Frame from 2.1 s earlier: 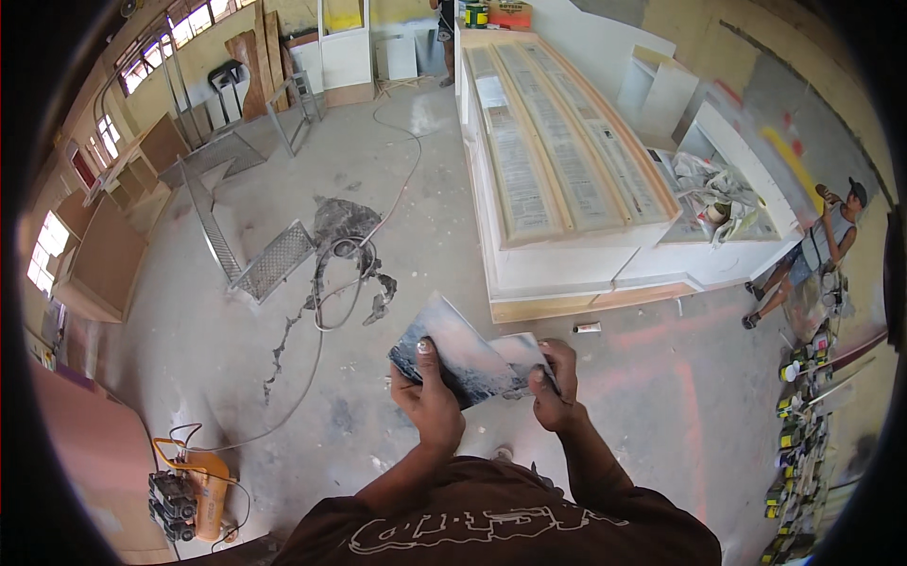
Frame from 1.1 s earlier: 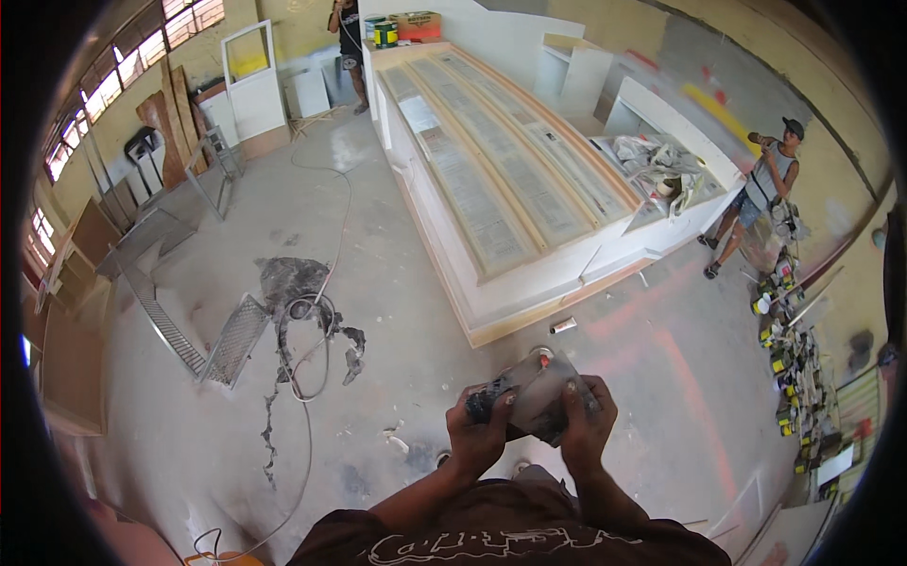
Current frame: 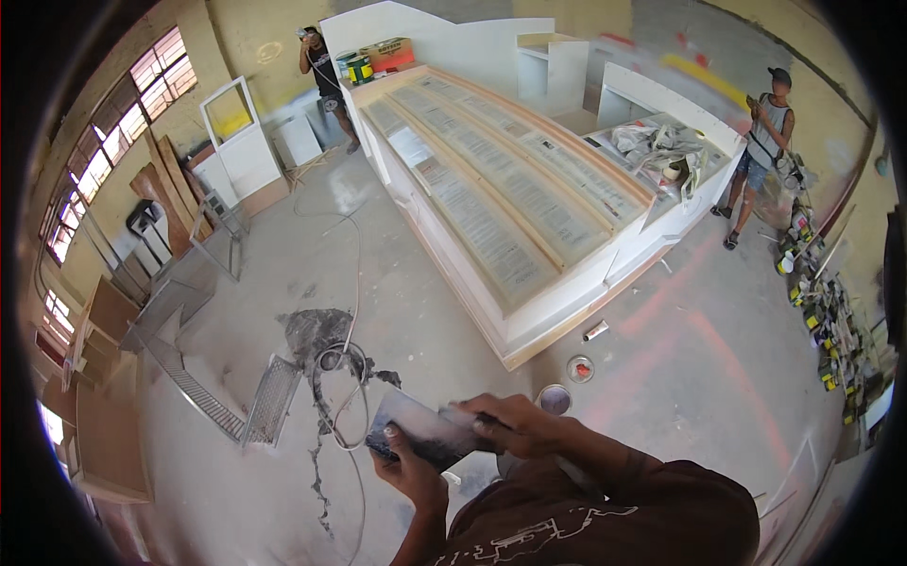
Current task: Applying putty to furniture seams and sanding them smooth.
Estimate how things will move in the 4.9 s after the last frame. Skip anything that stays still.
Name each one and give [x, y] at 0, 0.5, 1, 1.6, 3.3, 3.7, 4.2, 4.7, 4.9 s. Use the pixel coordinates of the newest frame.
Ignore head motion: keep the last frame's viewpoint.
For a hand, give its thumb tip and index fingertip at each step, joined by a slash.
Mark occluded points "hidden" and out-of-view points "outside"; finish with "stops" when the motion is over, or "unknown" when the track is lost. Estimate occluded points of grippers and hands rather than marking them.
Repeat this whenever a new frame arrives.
wide metal putty scraper: [417, 432] [349, 325] [365, 277] [351, 271] [368, 243] [359, 241] [322, 240] [331, 244] [318, 225]
small metal putty scraper: [472, 427] [435, 319] [444, 235] [312, 141] [443, 211] [396, 223] [423, 184] [412, 150] [368, 203]
left hand: [387, 431]/[389, 421] [318, 326]/[324, 326] [337, 271]/[342, 279] [316, 279]/[316, 281] [341, 236]/[358, 237] [343, 233]/[349, 237] [295, 240]/[302, 241] [299, 241]/[304, 262] [293, 230]/[297, 232]
right hand: [477, 428]/[458, 410] [441, 318]/[429, 302] [448, 228]/[451, 218] [282, 135]/[288, 134] [451, 205]/[459, 199] [415, 223]/[415, 207] [428, 186]/[419, 175] [420, 154]/[405, 134] [373, 226]/[355, 206]

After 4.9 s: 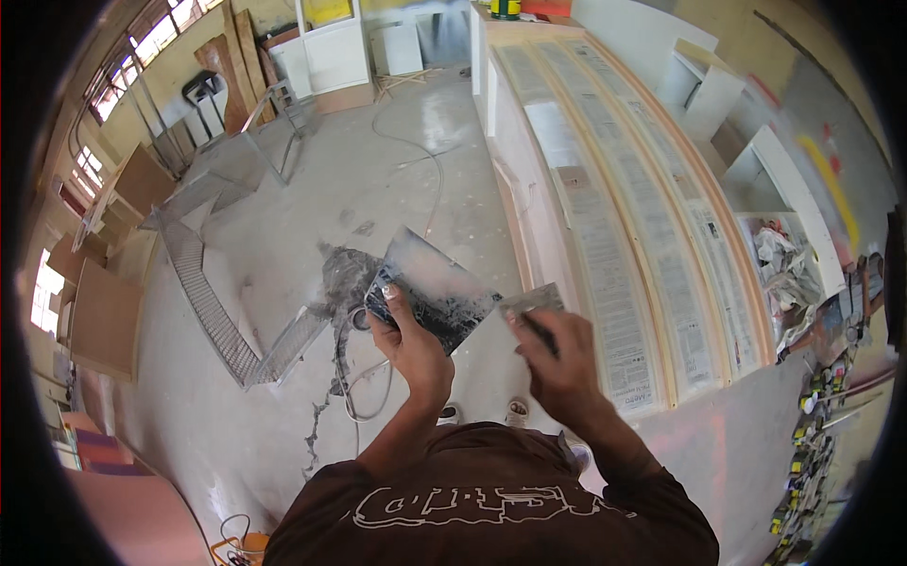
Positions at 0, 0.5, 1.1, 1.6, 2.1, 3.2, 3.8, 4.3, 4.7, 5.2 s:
wide metal putty scraper: [431, 291] [487, 333] [504, 386] [481, 338] [483, 357] [482, 326] [461, 303] [509, 380] [492, 349] [491, 358]
small metal putty scraper: [534, 314] [529, 331] [549, 314] [568, 328] [538, 378] [548, 352] [533, 355] [571, 371] [545, 390] [502, 386]
left hand: [390, 293]/[391, 284] [479, 332]/[480, 325] [497, 344]/[513, 352] [483, 326]/[493, 337] [490, 367]/[494, 376] [472, 308]/[469, 304] [426, 300]/[417, 284] [516, 367]/[512, 352] [478, 327]/[473, 315] [487, 357]/[483, 341]
right hand: [527, 350]/[515, 317] [515, 360]/[516, 324] [567, 294]/[539, 301] [589, 297]/[558, 302] [545, 356]/[551, 364] [554, 374]/[582, 346] [563, 352]/[561, 348] [588, 364]/[586, 360] [541, 383]/[536, 377] [504, 392]/[510, 370]

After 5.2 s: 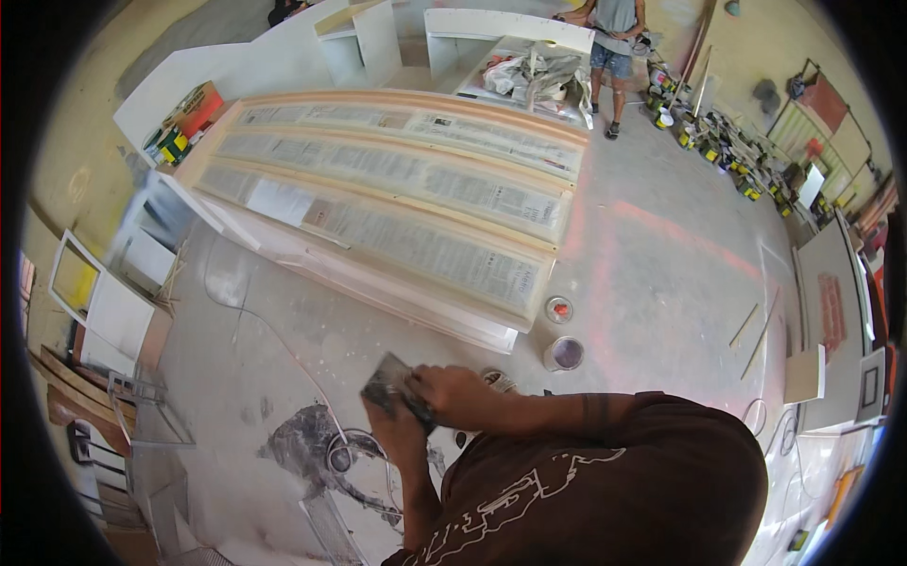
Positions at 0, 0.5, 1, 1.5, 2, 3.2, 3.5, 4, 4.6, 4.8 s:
wide metal putty scraper: [393, 389] [386, 427] [469, 435] [608, 408] [596, 431] [627, 397] [625, 399] [585, 396] [571, 401] [568, 380]
small metal putty scraper: [418, 396] [472, 390] [512, 396] [599, 344] [626, 353] [633, 328] [617, 326] [565, 352] [568, 353] [580, 348]
left hand: [388, 393]/[375, 386] [333, 423]/[364, 410] [449, 394]/[462, 387] [588, 362]/[593, 370] [575, 390]/[581, 399] [606, 375]/[614, 377] [594, 389]/[610, 392] [574, 395]/[577, 394] [558, 403]/[562, 402] [554, 380]/[559, 378]
right hand: [425, 398]/[408, 382] [473, 372]/[472, 379] [506, 374]/[504, 384] [604, 325]/[593, 327] [633, 337]/[627, 344] [636, 317]/[635, 323] [618, 318]/[615, 323] [563, 352]/[567, 352] [571, 353]/[571, 351] [589, 349]/[584, 344]

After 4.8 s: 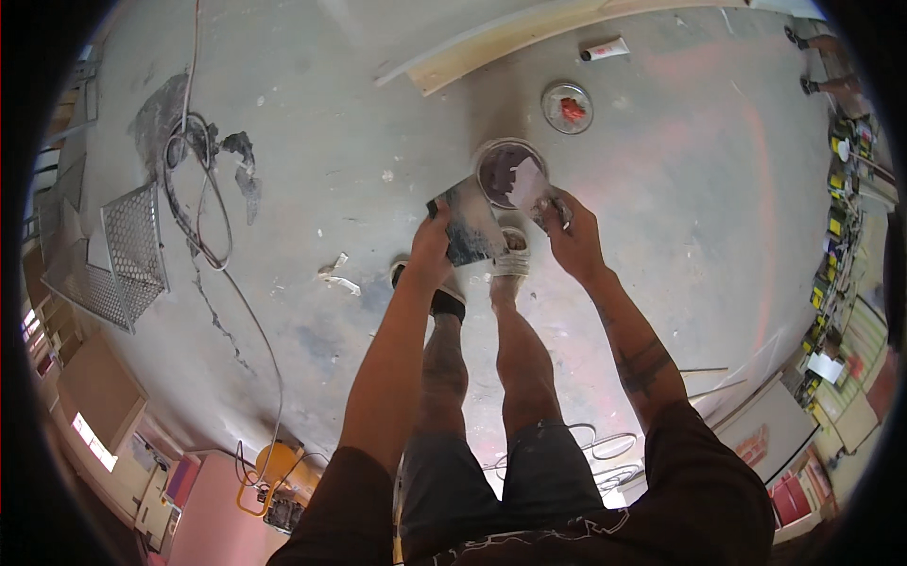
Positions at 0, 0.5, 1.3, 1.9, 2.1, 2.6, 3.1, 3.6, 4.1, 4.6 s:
wide metal putty scraper: [469, 222] [502, 207] [515, 214] [497, 223] [492, 226] [495, 222] [505, 194] [353, 497] hidden hidden
small metal putty scraper: [534, 191] [547, 249] [591, 160] [571, 128] [568, 127] [566, 128] [599, 155] hidden hidden hidden
left hand: [445, 201]/[461, 203] [479, 179]/[502, 179] [479, 176]/[506, 170] unknown
right hand: [547, 211]/[548, 192] [552, 281]/[550, 251] [598, 178]/[588, 152] [576, 149]/[573, 125] [574, 145]/[573, 123] [570, 144]/[569, 124] [610, 174]/[599, 142] unknown

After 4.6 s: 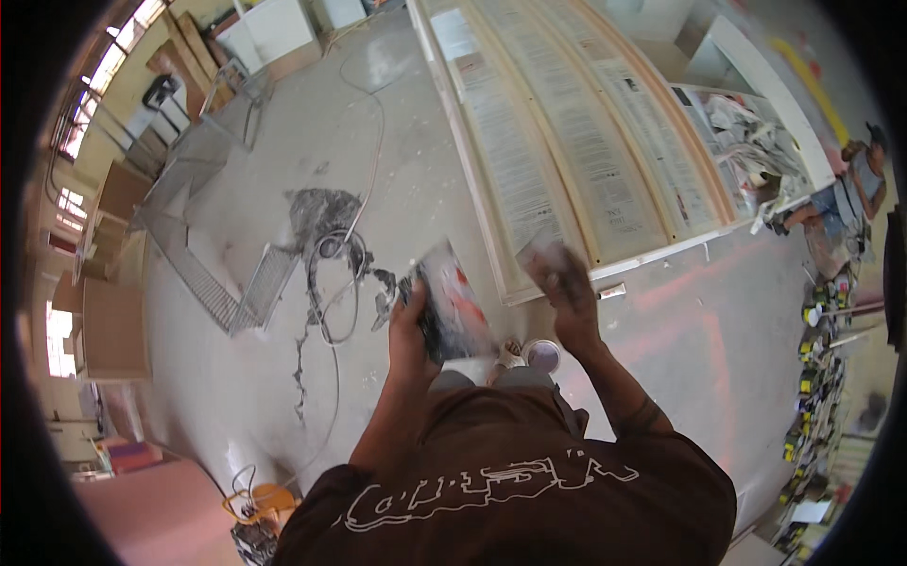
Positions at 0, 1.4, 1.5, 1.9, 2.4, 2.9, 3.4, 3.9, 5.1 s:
wide metal putty scraper: [448, 304] [397, 229] [410, 247] [371, 246] [374, 267] [394, 290] [415, 293] [372, 238] [353, 252]
small metal putty scraper: [544, 263] [480, 290] [498, 257] [454, 291] [460, 291] [497, 237] [465, 247] [488, 210] [426, 259]
left hand: [420, 289]/[443, 279] [358, 216]/[376, 212] [370, 219]/[388, 219] [331, 226]/[352, 218] [340, 231]/[377, 224] [393, 243]/[400, 261] [418, 257]/[422, 275] [341, 226]/[367, 220] [344, 260]/[338, 243]
right hand: [552, 283]/[555, 248] [498, 266]/[481, 255] [527, 227]/[503, 223] [464, 259]/[459, 270] [456, 236]/[459, 268] [523, 206]/[497, 212] [478, 218]/[486, 228] [505, 202]/[509, 193] [446, 245]/[449, 252]

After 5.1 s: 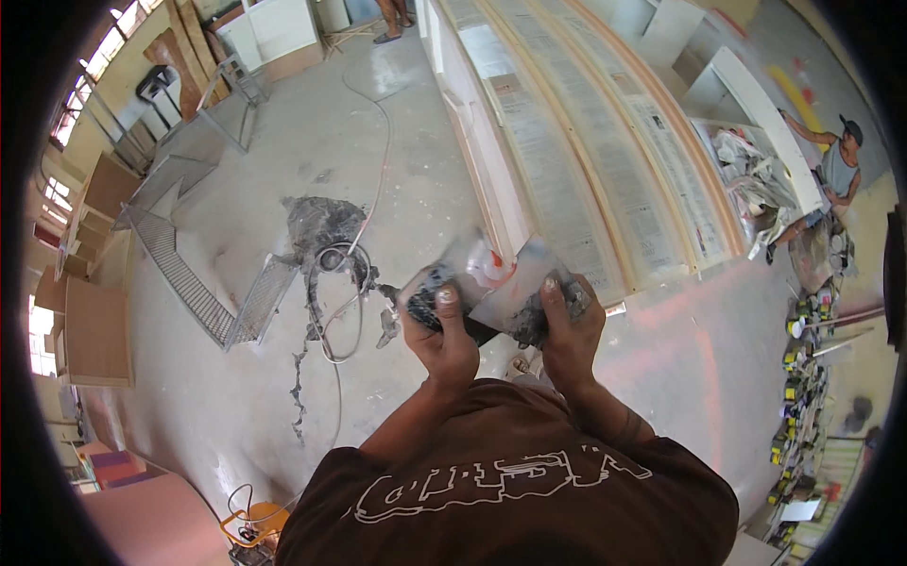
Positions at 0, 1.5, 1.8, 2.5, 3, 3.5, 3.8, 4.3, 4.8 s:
wide metal putty scraper: [453, 286] [497, 296] [493, 297] [507, 301] [527, 311] [511, 307] [502, 293] [479, 295] [502, 242]
small metal putty scraper: [524, 294] [548, 304] [558, 306] [577, 305] [580, 296] [580, 292] [563, 278] [567, 274] [618, 289]
left hand: [446, 295]/[432, 273] [488, 278]/[488, 267] [475, 271]/[481, 264] [491, 271]/[505, 264] [525, 298]/[519, 280] [498, 278]/[513, 269] [491, 275]/[491, 260] [460, 260]/[490, 255] [476, 218]/[481, 208]
right hand: [551, 282]/[544, 287] [559, 330]/[538, 315] [566, 340]/[545, 324] [582, 303]/[589, 274] [588, 300]/[585, 293] [589, 327]/[566, 304] [576, 318]/[544, 295] [569, 316]/[553, 290] [620, 302]/[628, 280]

